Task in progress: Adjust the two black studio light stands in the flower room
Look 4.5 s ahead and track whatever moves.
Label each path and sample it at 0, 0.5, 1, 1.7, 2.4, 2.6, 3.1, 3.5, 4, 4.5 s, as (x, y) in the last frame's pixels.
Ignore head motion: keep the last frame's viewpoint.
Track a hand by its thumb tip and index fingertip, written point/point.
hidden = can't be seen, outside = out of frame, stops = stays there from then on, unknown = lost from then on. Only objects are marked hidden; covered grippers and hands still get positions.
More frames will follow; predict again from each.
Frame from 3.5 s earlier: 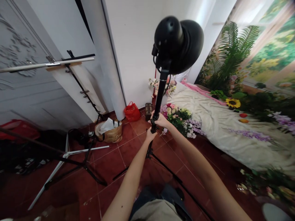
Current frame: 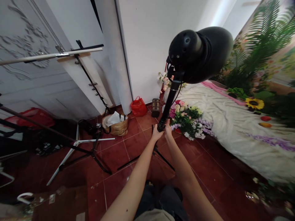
black light stand with round reflector lamp: (165, 115) (166, 120) (160, 120) hidden hidden hidden hidden hidden hidden hidden
left hand: (165, 131)/(162, 126) (165, 131)/(163, 127) (166, 132)/(160, 127) outside unknown
right hand: (169, 120)/(165, 126) (174, 144)/(168, 144) outside unknown

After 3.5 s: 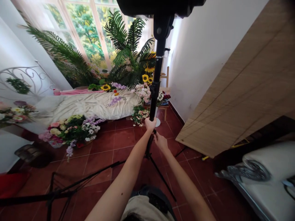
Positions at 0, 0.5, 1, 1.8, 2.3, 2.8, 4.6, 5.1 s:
black light stand with boxy ZHEYU LED light: (155, 92) (156, 92) (156, 91) (155, 94) (153, 108) (153, 112) (153, 114) (152, 116)
left hand: (156, 117)/(155, 120) (156, 117)/(155, 120) (156, 117)/(155, 120) (156, 120)/(154, 122) (154, 125)/(153, 122) (155, 126)/(153, 122) (156, 124)/(154, 124) (157, 124)/(155, 124)
right hand: (154, 136)/(155, 134) (154, 130)/(153, 135) (155, 131)/(156, 132) (146, 94)/(150, 94) (148, 114)/(150, 112) (147, 119)/(149, 117) (157, 129)/(156, 136) (155, 133)/(159, 136)

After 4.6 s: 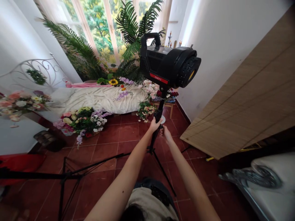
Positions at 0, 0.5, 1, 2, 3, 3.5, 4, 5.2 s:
left hand: (163, 120)/(161, 119) (164, 119)/(161, 119) (155, 134)/(155, 130) (26, 187)/(28, 184) outside outside outside outside
right hand: (163, 124)/(162, 131) (161, 128)/(165, 131) (161, 128)/(165, 132) (73, 144)/(78, 145) unknown

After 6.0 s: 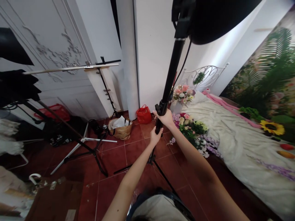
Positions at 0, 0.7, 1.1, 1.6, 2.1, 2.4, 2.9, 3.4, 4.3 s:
black light stand with round reflector lamp: (162, 109) (164, 102) (163, 103) (163, 102) (164, 104) (163, 103) (164, 104) (164, 104) (164, 106)
right hand: (153, 112)/(157, 115) (166, 135)/(164, 130) (162, 137)/(161, 132) (162, 130)/(163, 130) unknown

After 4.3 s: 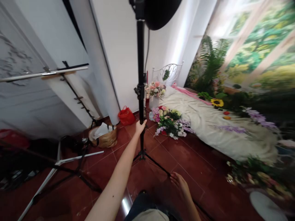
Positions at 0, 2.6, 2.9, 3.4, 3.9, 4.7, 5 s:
black light stand with round reflector lamp: (141, 95) (186, 161) stops
right hand: (176, 174)/(174, 173) outside outside unknown

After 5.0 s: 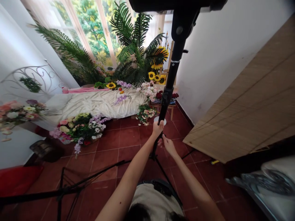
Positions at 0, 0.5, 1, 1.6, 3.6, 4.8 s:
black light stand with round reflector lamp: (14, 200) (14, 200) (14, 200) (14, 200) (14, 200) outside
black light stand with boxy ZHEYU LED light: (166, 98) (166, 99) (166, 97) (166, 97) (138, 149) hidden
left hand: (162, 120)/(163, 128) (162, 120)/(164, 128) (163, 120)/(165, 128) (168, 125)/(165, 127) unknown
right hand: (163, 135)/(161, 143) (165, 136)/(165, 139) (164, 139)/(165, 140) (163, 137)/(164, 136) (121, 150)/(123, 158) outside

